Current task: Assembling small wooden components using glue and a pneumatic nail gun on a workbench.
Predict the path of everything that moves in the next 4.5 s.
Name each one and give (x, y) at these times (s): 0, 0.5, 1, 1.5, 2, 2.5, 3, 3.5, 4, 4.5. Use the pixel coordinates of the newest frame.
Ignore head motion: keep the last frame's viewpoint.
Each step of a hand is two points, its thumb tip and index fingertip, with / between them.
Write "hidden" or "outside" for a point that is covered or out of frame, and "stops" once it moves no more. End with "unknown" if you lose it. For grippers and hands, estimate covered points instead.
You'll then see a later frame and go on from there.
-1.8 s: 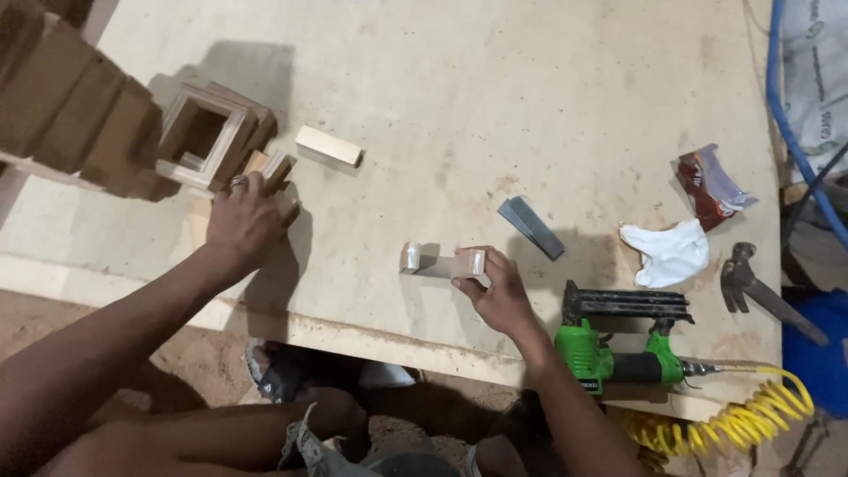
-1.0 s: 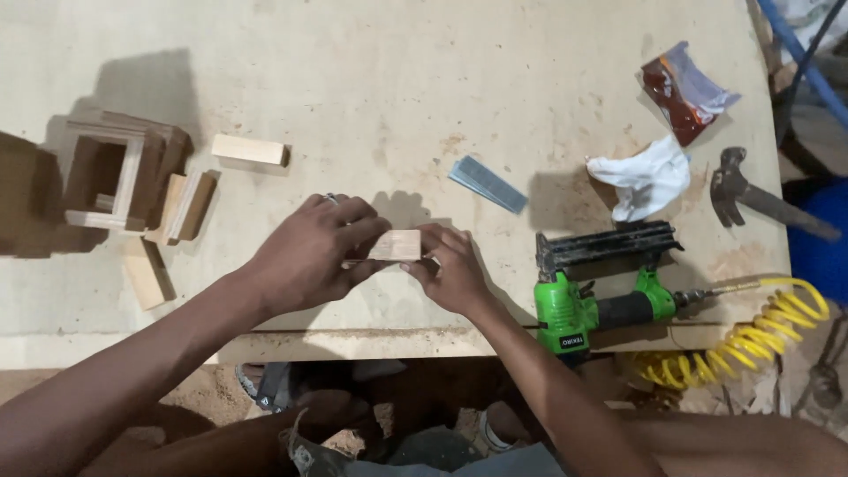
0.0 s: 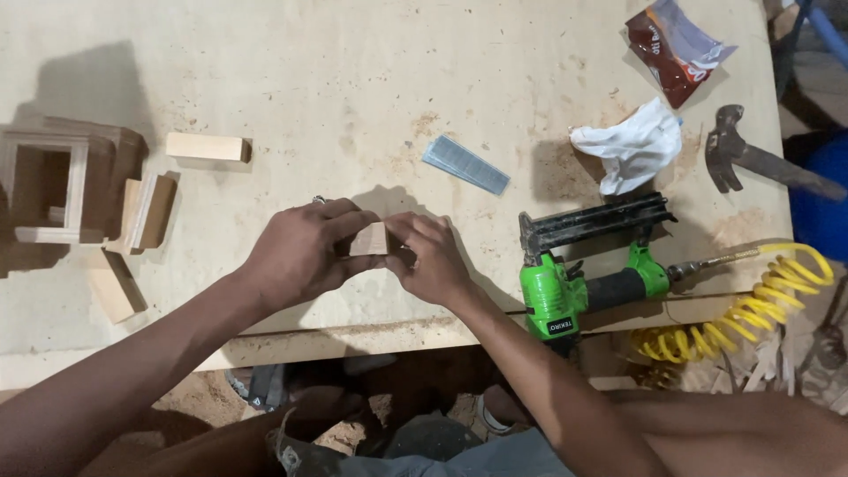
green pneumatic nail gun: (590, 272) (590, 272) (590, 272) (585, 285) (464, 221) (422, 213) (416, 202) (502, 258) (508, 263) (508, 263)
small plywood frame assembly: (371, 249) (372, 251) (360, 252) (378, 251) (378, 253) (377, 248) (377, 247) (313, 251) (342, 264) (341, 260)
plywood strip: (364, 240) (364, 242) (367, 243) (381, 243) (378, 247) (378, 243) (378, 241) (321, 234) (346, 256) (339, 256)
left hand: (377, 260)/(374, 223) (381, 260)/(382, 223) (378, 261)/(379, 225) (387, 267)/(385, 234) (386, 269)/(382, 239) (386, 262)/(365, 253) (384, 263)/(372, 248) (282, 206)/(315, 135) (335, 284)/(318, 245) (352, 279)/(317, 264)
right hand: (385, 255)/(376, 227) (389, 256)/(375, 227) (480, 279)/(470, 218) (599, 326)/(578, 257) (523, 267)/(562, 255) (486, 260)/(512, 249) (476, 255)/(488, 243) (523, 303)/(509, 220) (381, 317)/(375, 237) (355, 268)/(352, 250)

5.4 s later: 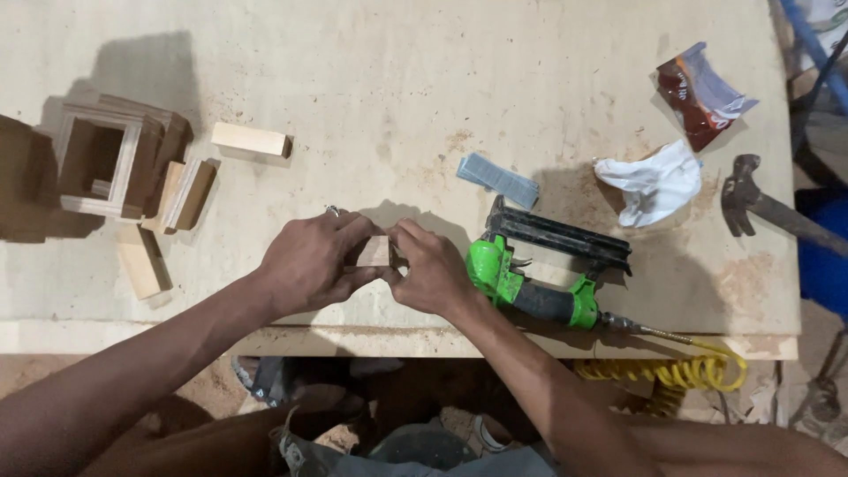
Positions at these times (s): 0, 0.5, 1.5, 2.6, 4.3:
green pneumatic nail gun: (541, 276) (541, 276) (541, 276) (444, 239) hidden
small plywood frame assembly: (374, 253) (371, 254) (367, 253) (364, 268) (325, 275)
left hand: (379, 275)/(361, 254) (381, 279)/(357, 262) (381, 273)/(377, 242) (390, 274)/(384, 260) (375, 232)/(387, 215)
right hand: (389, 266)/(383, 243) (391, 269)/(386, 242) (427, 319)/(405, 294) (500, 287)/(516, 283) (588, 175)/(581, 157)

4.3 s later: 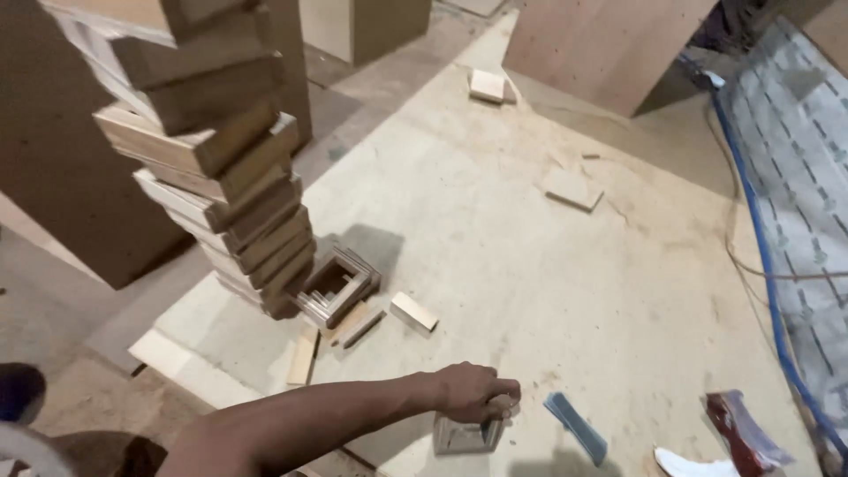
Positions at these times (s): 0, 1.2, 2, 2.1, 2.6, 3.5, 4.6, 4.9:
white glue pouch: (692, 465) (692, 465) outside outside (631, 472) (603, 469) outside outside
small plywood frame assembly: (468, 427) (343, 262) (338, 269) stops
short tan plywood strip: (303, 356) (303, 356) (315, 352) (311, 372) (486, 420) (506, 425) (556, 413) (539, 412)
left hand: (507, 413)/(510, 405) (383, 297)/(350, 242) (335, 382)/(292, 384) (304, 395)/(285, 400) (473, 423)/(473, 420) (490, 430)/(492, 418) (395, 372)/(426, 350) (370, 361)/(383, 354)
right hand: (648, 455)/(643, 436) outside outside (696, 468)/outside (589, 468)/(590, 434) outside/(584, 469) (570, 421)/(537, 383) (566, 407)/(527, 394)

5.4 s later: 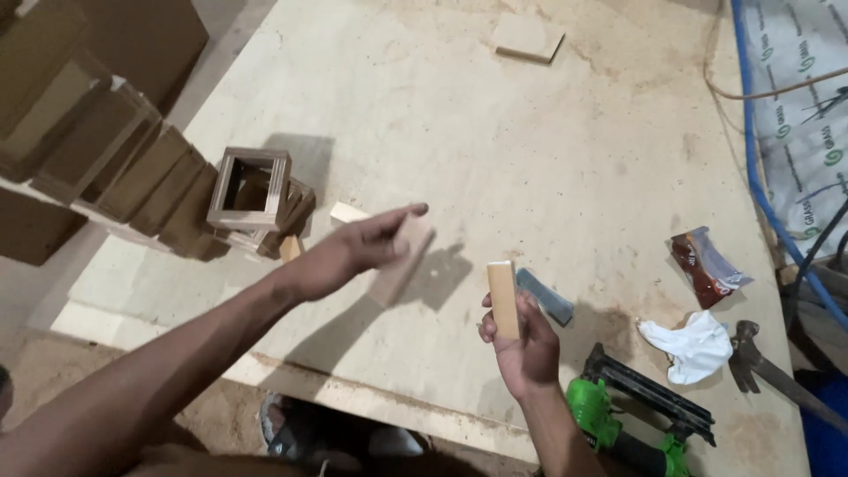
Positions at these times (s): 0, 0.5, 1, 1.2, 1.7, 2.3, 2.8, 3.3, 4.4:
short tan plywood strip: (504, 301) (492, 307) (482, 309) (458, 312) (455, 323) (448, 326) stops
pale plywood strip: (401, 258) (416, 279) (412, 278) (420, 271) (441, 309) (438, 315) stops
left hand: (402, 246)/(421, 206) (419, 257)/(449, 244) (421, 218)/(438, 266) (438, 286)/(434, 259) (449, 330)/(441, 306) (438, 334)/(439, 314) (439, 333)/(442, 313) (436, 332)/(442, 312) (435, 334)/(421, 327)
right hand: (523, 298)/(501, 288) (509, 314)/(489, 288) (483, 325)/(489, 291) (459, 326)/(466, 293) (443, 334)/(443, 309) stops

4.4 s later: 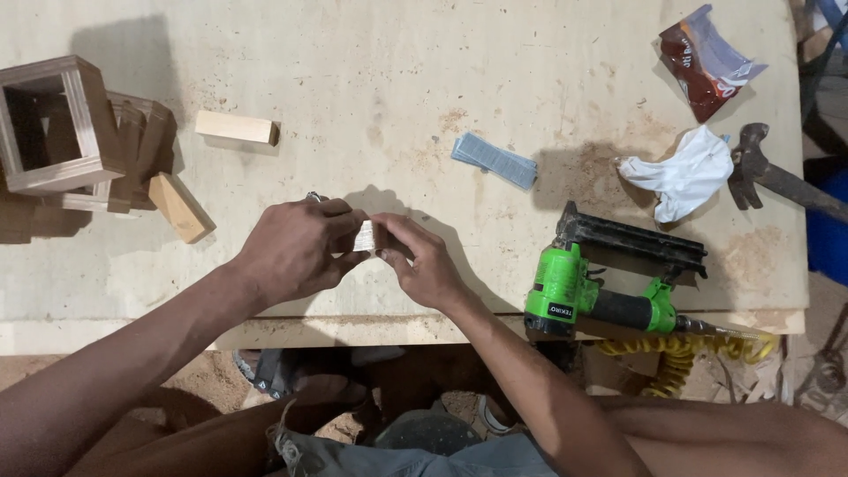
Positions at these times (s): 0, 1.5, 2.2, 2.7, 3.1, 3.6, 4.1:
green pneumatic nail gun: (610, 282) (579, 235) (441, 199) (436, 185) (526, 172) (553, 283) (558, 291)
short tan plywood strip: (378, 240) hidden hidden hidden hidden (326, 236) (356, 179)
pale plywood strip: (359, 237) (407, 234) hidden hidden hidden (364, 202) (332, 220)
orange-brown wooden strip: (179, 208) (179, 208) (179, 208) (179, 208) (179, 208) (179, 208) (198, 227)
left hand: (359, 258)/(339, 255) (361, 247)/(387, 248) (345, 254)/(344, 264) (351, 250)/(379, 256) (353, 239)/(386, 215) (325, 196)/(314, 182) (185, 247)/(206, 188)
right hand: (386, 247)/(371, 217) (593, 285)/(574, 221) (480, 257)/(482, 245) (469, 248)/(461, 222) (549, 238)/(549, 217) (542, 340)/(545, 244) (586, 188)/(594, 149)

